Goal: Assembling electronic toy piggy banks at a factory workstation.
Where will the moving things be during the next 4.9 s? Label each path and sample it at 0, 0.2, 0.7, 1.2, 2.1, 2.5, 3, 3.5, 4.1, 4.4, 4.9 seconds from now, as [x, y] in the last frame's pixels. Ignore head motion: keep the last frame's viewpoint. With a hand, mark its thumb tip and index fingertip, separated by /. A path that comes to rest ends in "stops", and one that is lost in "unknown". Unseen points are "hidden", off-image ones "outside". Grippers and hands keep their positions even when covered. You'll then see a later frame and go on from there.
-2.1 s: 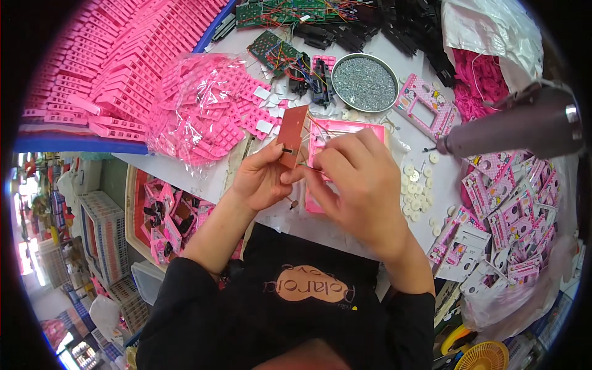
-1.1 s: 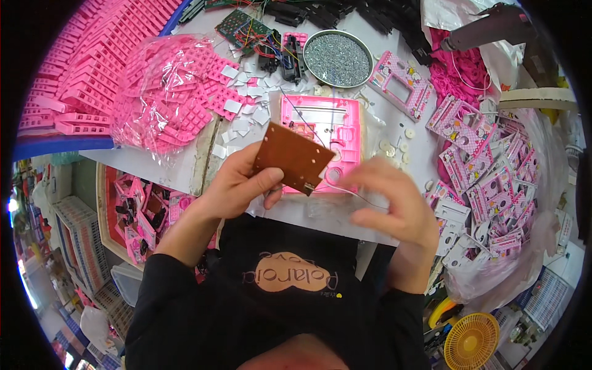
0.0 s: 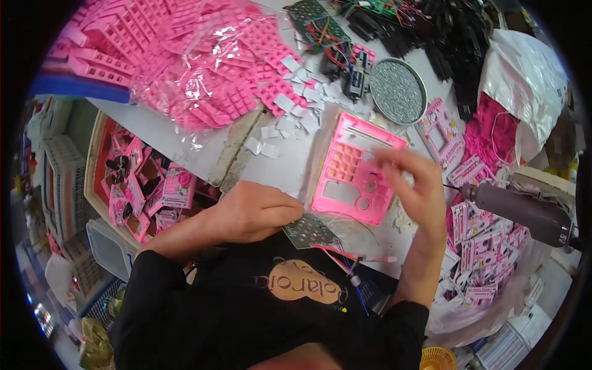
brown and green circuit board with wires: [311, 232] [298, 222] [289, 207] [307, 239] [313, 231] [345, 218] [354, 167] [347, 159] [349, 160] stops
pink keypad button sheet: [279, 96] [279, 96] [315, 70] [369, 176] [352, 166] [343, 162] hidden hidden hidden hidden hidden
gray electric screwdriver: [523, 211] [523, 211] [523, 211] [523, 211] [523, 211] [523, 211] [523, 211] [523, 211] [523, 211] [523, 211] [516, 155]
left hand: [285, 222]/[298, 215] [273, 219]/[284, 209] [274, 213]/[277, 204] [288, 241]/[294, 233] [294, 237]/[296, 229] [320, 241]/[331, 220] [300, 242]/[319, 195] [322, 212]/[336, 176] [309, 216]/[336, 174] [348, 174]/[350, 159] [406, 81]/[401, 77]
right hand: [375, 172]/[367, 154] [301, 98]/[308, 89] [332, 61]/[328, 64] [375, 157]/[387, 159] [321, 212]/[340, 161] [357, 225]/[350, 196] [358, 166]/[356, 143] [357, 183]/[355, 160] [350, 205]/[353, 168] [542, 192]/[550, 180] [518, 145]/[506, 114]

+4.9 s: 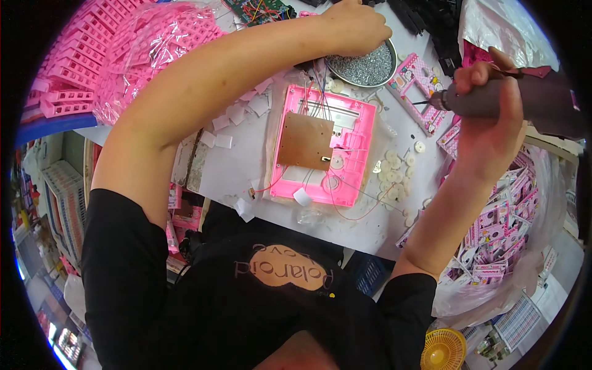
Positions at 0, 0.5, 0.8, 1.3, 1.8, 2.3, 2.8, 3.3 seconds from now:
gray electric screwdriver: [509, 100] [496, 203] [451, 260] [450, 223] [445, 212] [424, 205] [367, 215] [391, 231]
left hand: [371, 41]/[366, 38] [321, 159]/[329, 155] [305, 180]/[315, 178] [271, 135]/[266, 135] [279, 176]/[273, 175] [278, 171]/[268, 171] [287, 171]/[292, 162] [296, 180]/[299, 172]
right hand: [511, 89]/[488, 53] [476, 196]/[488, 148] [427, 306]/[456, 252] [436, 252]/[455, 191] [429, 237]/[442, 181] [394, 213]/[403, 162] [294, 184]/[320, 163] [368, 270]/[370, 208]

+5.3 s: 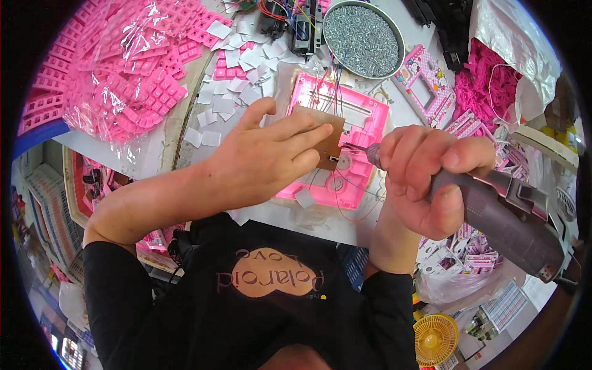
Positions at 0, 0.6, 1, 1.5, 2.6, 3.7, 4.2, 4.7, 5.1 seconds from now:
pink keypad button sheet: hidden hidden hidden hidden hidden hidden [401, 183] [362, 187] [351, 187]
pink piggy bank front panel: [334, 142] [334, 142] [334, 142] [334, 142] [334, 142] [368, 154] [373, 170] [342, 164] [338, 163]
gray electric screwdriver: [476, 202] [462, 183] [461, 182] [472, 202] [399, 159] [573, 201] stops
left hand: [293, 161]/[290, 166] [293, 165]/[293, 164] [291, 161]/[290, 156] [303, 159]/[303, 154] [273, 166]/[281, 156] [304, 193]/[300, 166] [349, 173]/[311, 64] [335, 166]/[267, 47] [332, 160]/[271, 42]
right hand: [448, 201]/[453, 146] [399, 170]/[420, 130] [388, 163]/[410, 132] [441, 228]/[451, 161] [308, 132]/[336, 107] [371, 134]/[373, 142] [469, 188]/[420, 111] [371, 200]/[389, 135] [357, 210]/[380, 141]

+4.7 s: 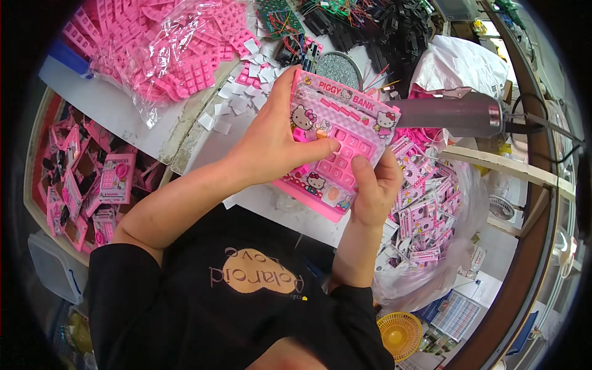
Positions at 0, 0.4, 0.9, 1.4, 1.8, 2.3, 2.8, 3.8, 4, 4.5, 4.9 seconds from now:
brown and green circuit board with wires: hidden hidden hidden hidden [317, 121] [305, 137] stops
pink keypad button sheet: [346, 157] [339, 157] [350, 157] [362, 150] hidden hidden hidden hidden hidden hidden hidden
pink piggy bank front panel: [335, 143] [334, 142] [339, 143] [345, 139] [331, 126] [315, 146] stops
left hand: [331, 144]/[296, 69] [330, 139]/[296, 67] [319, 160]/[301, 62] [317, 185]/[324, 94] [302, 143]/[317, 123] [272, 143]/[260, 135] [272, 179]/[294, 156] [291, 171]/[297, 164] [295, 171]/[302, 167] [270, 178]/[281, 173] [254, 189]/[267, 183]
right hand: [355, 161]/[362, 129] [348, 164]/[358, 129] [360, 160]/[368, 130] [379, 153]/[373, 130] [327, 202]/[333, 173] [336, 159]/[346, 139] [324, 167]/[342, 144] [321, 205]/[327, 197] [320, 209]/[319, 200] [335, 210]/[327, 198] [348, 161]/[350, 155]

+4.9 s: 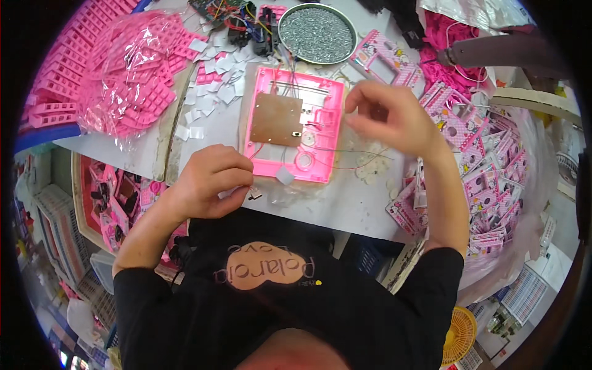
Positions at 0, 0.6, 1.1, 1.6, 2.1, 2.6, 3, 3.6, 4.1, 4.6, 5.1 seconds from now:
left hand: [242, 188]/[248, 181] [275, 161]/[274, 156] [269, 151]/[273, 156] [270, 155]/[272, 150] [267, 158]/[267, 153] [279, 154]/[278, 147] [277, 142]/[277, 143] [268, 152]/[281, 138] [255, 136]/[262, 121] [233, 150]/[231, 156] [248, 108]/[259, 117]
right hand: [349, 132]/[352, 123] [316, 161]/[310, 142] [287, 147]/[282, 139] [286, 151]/[285, 139] [289, 149]/[289, 135] [287, 158]/[290, 146] [283, 165]/[285, 155] [280, 165]/[278, 154] [289, 174]/[280, 159] [281, 175]/[277, 148] [276, 177]/[269, 144]

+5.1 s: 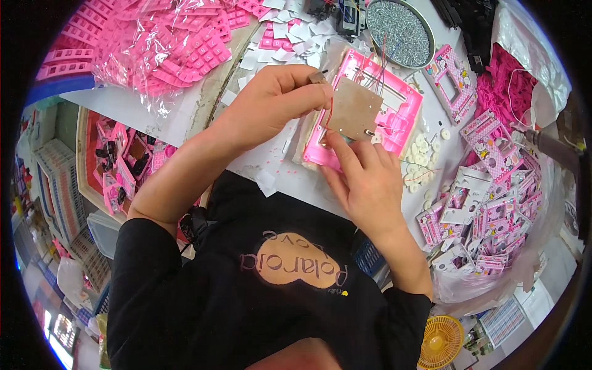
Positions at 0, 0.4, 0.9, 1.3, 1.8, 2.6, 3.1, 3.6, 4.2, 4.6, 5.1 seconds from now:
left hand: [325, 93]/[331, 105] [336, 107]/[339, 120] [352, 167]/[351, 165] [310, 163]/[329, 145] [335, 197]/[367, 178] [355, 110]/[362, 94] [361, 77]/[356, 71] [356, 49]/[351, 40] [368, 82]/[369, 77] [369, 93]/[368, 88] [361, 112]/[365, 105]
right hand: [329, 170]/[331, 135] [336, 178]/[331, 148] [368, 168]/[363, 145] [377, 194]/[381, 185] [373, 184]/[375, 172] [369, 82]/[377, 88] [382, 100]/[383, 93] [381, 118]/[371, 99] [398, 90]/[402, 83] [376, 137]/[376, 128] [379, 134]/[385, 131]

